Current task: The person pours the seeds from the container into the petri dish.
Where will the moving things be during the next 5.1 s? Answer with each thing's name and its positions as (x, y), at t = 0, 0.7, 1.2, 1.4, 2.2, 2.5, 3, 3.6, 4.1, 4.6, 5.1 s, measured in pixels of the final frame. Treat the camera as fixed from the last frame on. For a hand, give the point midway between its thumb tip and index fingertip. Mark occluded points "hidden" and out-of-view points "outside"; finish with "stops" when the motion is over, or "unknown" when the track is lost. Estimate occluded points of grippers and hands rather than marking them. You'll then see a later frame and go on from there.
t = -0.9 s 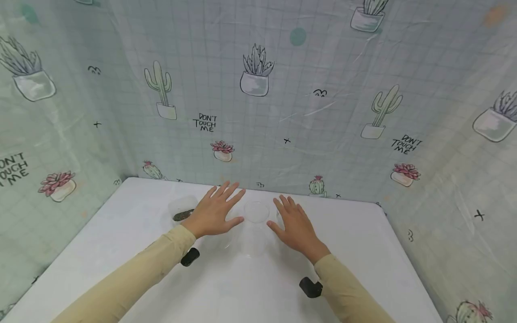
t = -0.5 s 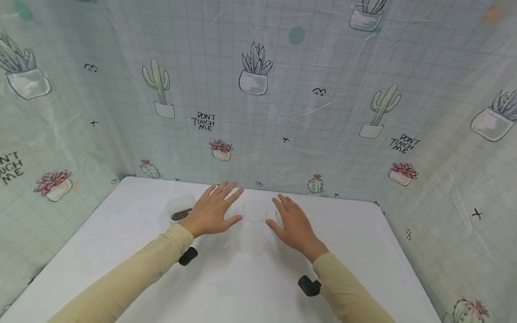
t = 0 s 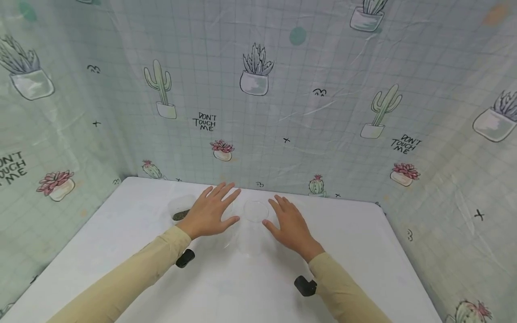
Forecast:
left hand: (237, 205) (233, 204) (229, 205) (227, 205) (218, 208) (215, 209) (211, 209) (204, 209) unknown
right hand: (265, 212) (260, 212) (257, 212) (254, 212) (250, 212) unknown

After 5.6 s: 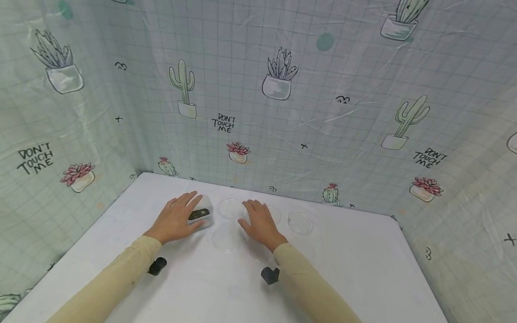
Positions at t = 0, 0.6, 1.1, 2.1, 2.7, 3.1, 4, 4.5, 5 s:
small clear plastic seed container: (200, 211) (200, 211) (200, 211) (200, 211) (198, 211) (198, 211) (199, 208) (201, 205) (204, 200)

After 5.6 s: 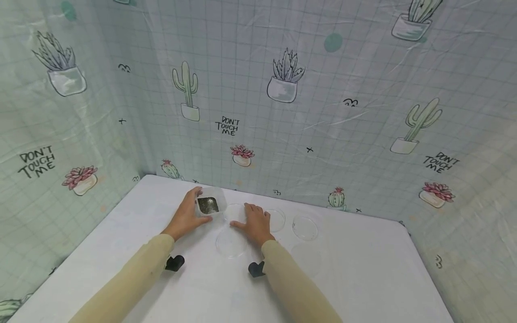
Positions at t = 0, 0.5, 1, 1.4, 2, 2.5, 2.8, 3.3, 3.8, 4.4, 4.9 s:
small clear plastic seed container: (210, 203) (213, 202) (214, 200) (216, 201) (219, 201) (222, 201) (223, 200) (224, 200) stops
left hand: (204, 203) (205, 202) (207, 200) (209, 200) (213, 200) (217, 199) (218, 198) (219, 198) stops

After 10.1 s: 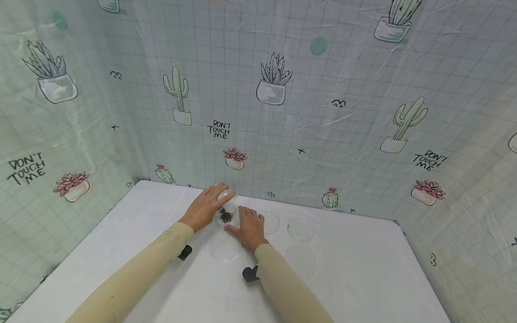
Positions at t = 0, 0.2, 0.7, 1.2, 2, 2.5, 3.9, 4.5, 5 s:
small clear plastic seed container: (227, 203) (227, 203) (227, 203) (224, 202) (221, 203) (218, 202) (212, 199) (210, 199) (207, 200)
left hand: (223, 201) (223, 201) (223, 200) (219, 199) (214, 200) (212, 199) (205, 199) (202, 199) (200, 199)

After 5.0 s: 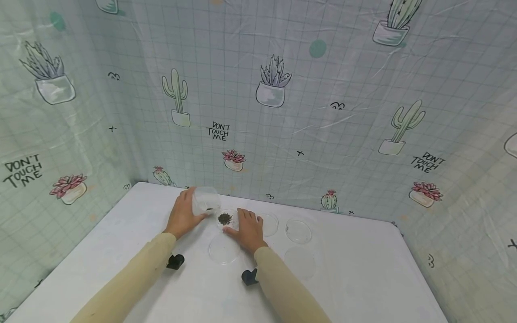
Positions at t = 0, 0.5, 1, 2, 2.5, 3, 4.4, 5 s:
small clear plastic seed container: (206, 202) (202, 203) (199, 204) (197, 206) stops
left hand: (198, 201) (194, 203) (191, 203) (190, 205) (189, 206) (189, 206) (204, 211) (210, 215)

